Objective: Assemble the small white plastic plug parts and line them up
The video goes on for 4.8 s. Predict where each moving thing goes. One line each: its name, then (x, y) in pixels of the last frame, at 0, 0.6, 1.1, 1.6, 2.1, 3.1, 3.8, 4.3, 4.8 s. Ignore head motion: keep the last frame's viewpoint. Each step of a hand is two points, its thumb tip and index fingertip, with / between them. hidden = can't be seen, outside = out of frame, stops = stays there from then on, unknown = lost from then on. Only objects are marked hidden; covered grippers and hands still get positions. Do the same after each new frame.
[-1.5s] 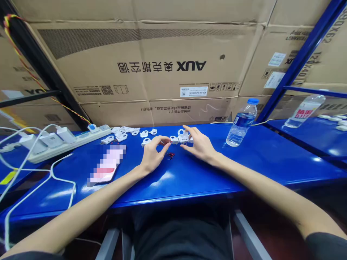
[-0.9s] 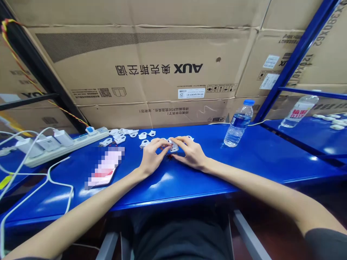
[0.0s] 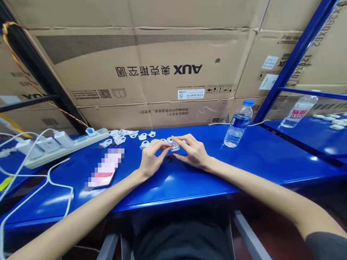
white plastic plug part: (174, 144) (174, 146) (176, 142) (197, 135) (198, 139) hidden hidden (197, 139) (197, 139)
white plastic plug part: (189, 141) (189, 141) (189, 141) (189, 141) (189, 141) (181, 138) (179, 145) (177, 148) (176, 149)
left hand: (171, 147)/(172, 147) (171, 147)/(172, 147) (170, 144)/(165, 142) (171, 160)/(173, 158) (171, 155)/(171, 158) (169, 150)/(170, 151) (170, 155)/(171, 157) (170, 149)/(171, 149) (170, 146)/(167, 145)
right hand: (174, 153)/(171, 138) (173, 154)/(170, 140) (175, 150)/(174, 138) (195, 139)/(199, 136) (196, 145)/(199, 138) (182, 147)/(177, 132) (180, 154)/(173, 140) (179, 157)/(171, 143) (179, 157)/(171, 143)

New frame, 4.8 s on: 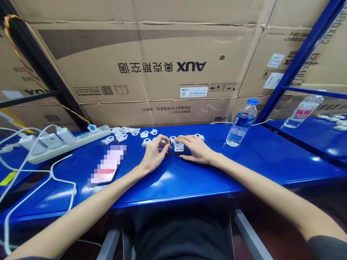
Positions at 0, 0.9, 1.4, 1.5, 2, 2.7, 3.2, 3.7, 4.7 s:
left hand: (172, 143)/(169, 143) (173, 148)/(170, 148) (172, 148)/(171, 146) (173, 149)/(172, 147) (174, 149)/(172, 150) (173, 150)/(172, 149) (175, 153)/(176, 153) (175, 152)/(172, 153) (178, 153)/(180, 151)

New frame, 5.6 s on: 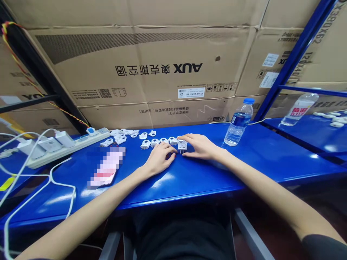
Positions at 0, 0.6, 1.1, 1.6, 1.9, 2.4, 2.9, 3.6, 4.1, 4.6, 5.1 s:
white plastic plug part: (182, 145) (181, 146) (178, 150) (178, 149) (177, 149) (179, 144) (190, 138) (188, 139) (188, 139) hidden hidden
white plastic plug part: (180, 138) (180, 138) (180, 138) (180, 138) (180, 138) (180, 138) (180, 138) (180, 138) (180, 137) (174, 141) (174, 146)
left hand: (174, 154)/(177, 154) (171, 148)/(174, 149) (174, 149)/(176, 150) (174, 149)/(175, 150) (173, 149)/(177, 150) (166, 148)/(169, 146) (168, 155)/(170, 155) (167, 152)/(171, 152) (170, 146)/(170, 146) stops
right hand: (183, 154)/(177, 139) (182, 156)/(176, 140) (178, 160)/(172, 144) (178, 160)/(171, 142) (178, 160)/(171, 142) (180, 153)/(175, 137) (191, 143)/(186, 133) (182, 147)/(179, 134) (177, 145)/(176, 132) (172, 151)/(169, 134) (171, 154)/(169, 139)

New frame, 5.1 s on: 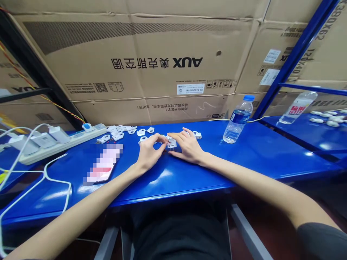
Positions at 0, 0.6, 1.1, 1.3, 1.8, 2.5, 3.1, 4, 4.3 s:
white plastic plug part: (172, 142) (172, 143) (176, 136) (181, 135) (180, 137) (179, 138) (179, 138) hidden hidden
white plastic plug part: (170, 137) (170, 137) (170, 137) (170, 137) (170, 137) (170, 137) (167, 136) (173, 145) (173, 146)
left hand: (167, 141)/(166, 143) (167, 142)/(167, 144) (164, 141)/(166, 140) (167, 148)/(167, 145) (163, 151)/(164, 149) (164, 150)/(164, 150) (163, 149)/(165, 149) (165, 146)/(166, 148) (164, 149)/(166, 149)
right hand: (168, 151)/(167, 136) (168, 152)/(167, 137) (172, 144)/(172, 133) (177, 142)/(177, 133) (177, 143)/(177, 131) (170, 144)/(168, 131) (169, 144)/(165, 131) (176, 153)/(169, 139) (176, 154)/(169, 141)

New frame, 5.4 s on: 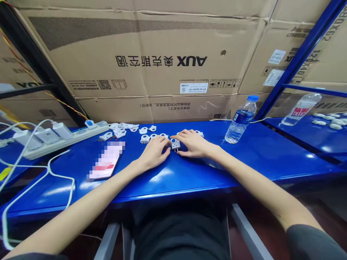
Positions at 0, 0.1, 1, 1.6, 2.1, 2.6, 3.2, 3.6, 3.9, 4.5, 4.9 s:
white plastic plug part: (175, 144) (175, 144) (175, 144) (174, 142) (173, 140) (173, 138) (173, 136) (173, 136) (173, 136) (172, 137) (175, 133)
left hand: (169, 148)/(171, 148) (170, 148)/(171, 148) (171, 143)/(172, 145) (172, 140)/(171, 142) (171, 139)/(170, 140) (170, 140)/(169, 142) (171, 136)/(170, 137) (172, 136)/(171, 136) (172, 136)/(171, 138) (172, 136)/(169, 141) (160, 139)/(162, 137)
right hand: (177, 152)/(170, 139) (178, 152)/(171, 139) (177, 152)/(170, 138) (176, 150)/(170, 135) (175, 149)/(169, 132) (175, 147)/(168, 130) (175, 146)/(168, 130) (175, 146)/(168, 131) (174, 147)/(169, 132) (174, 147)/(171, 137) (175, 140)/(174, 134)

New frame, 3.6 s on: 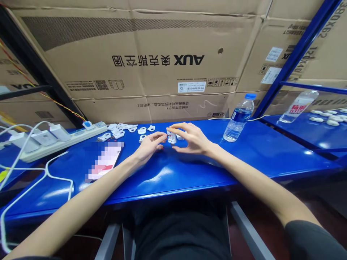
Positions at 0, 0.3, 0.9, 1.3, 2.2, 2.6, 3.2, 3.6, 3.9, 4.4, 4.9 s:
white plastic plug part: (162, 136) (162, 136) (162, 136) (162, 136) (162, 139) (167, 139) (171, 140) (169, 144) stops
left hand: (170, 135)/(169, 136) (170, 136)/(170, 138) (171, 135)/(167, 140) (159, 138)/(161, 137) (161, 140)/(161, 139) (166, 140)/(166, 139) (154, 146)/(159, 144) (155, 151)/(160, 150) (155, 152)/(161, 152) (156, 155)/(159, 158) (161, 140)/(162, 140)
right hand: (174, 146)/(166, 130) (173, 147)/(168, 132) (173, 147)/(169, 137) (174, 140)/(173, 134) (172, 141)/(174, 137) (170, 146)/(167, 130) (174, 145)/(167, 134) (173, 149)/(166, 138) stops

